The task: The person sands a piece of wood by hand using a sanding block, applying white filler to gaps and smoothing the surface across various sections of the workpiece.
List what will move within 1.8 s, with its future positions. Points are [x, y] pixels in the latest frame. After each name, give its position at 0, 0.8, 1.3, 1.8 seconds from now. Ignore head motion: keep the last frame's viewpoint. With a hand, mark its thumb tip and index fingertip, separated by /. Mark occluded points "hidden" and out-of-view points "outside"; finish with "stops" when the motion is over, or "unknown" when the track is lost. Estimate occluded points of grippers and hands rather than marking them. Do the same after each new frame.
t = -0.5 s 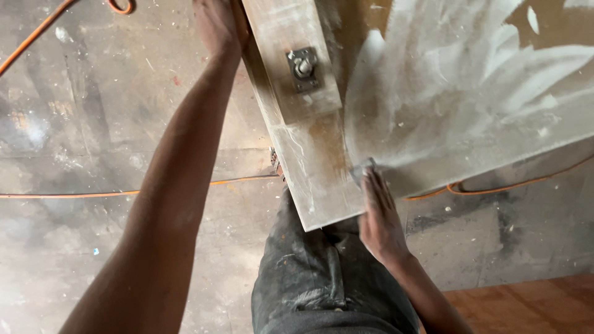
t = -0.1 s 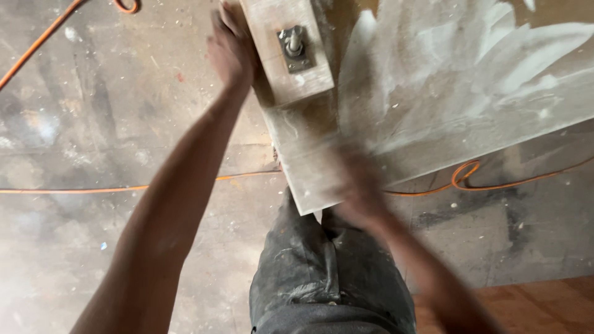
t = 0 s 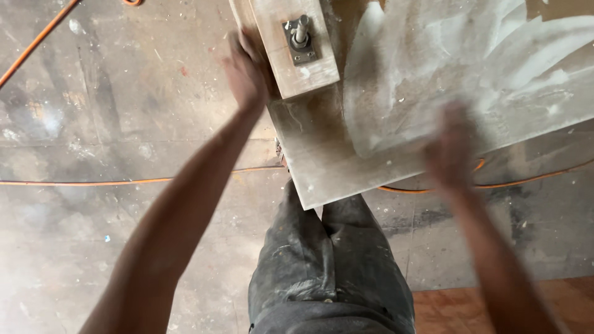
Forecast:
small grey sanding block: [457, 113] [382, 131] [394, 110] [390, 120]
left hand: [242, 39]/[236, 32] [275, 61]/[279, 64] [276, 62]/[281, 68] [276, 61]/[281, 71]
right hand: [416, 137]/[438, 105] [350, 160]/[370, 119] [369, 139]/[386, 99] [376, 137]/[396, 100]

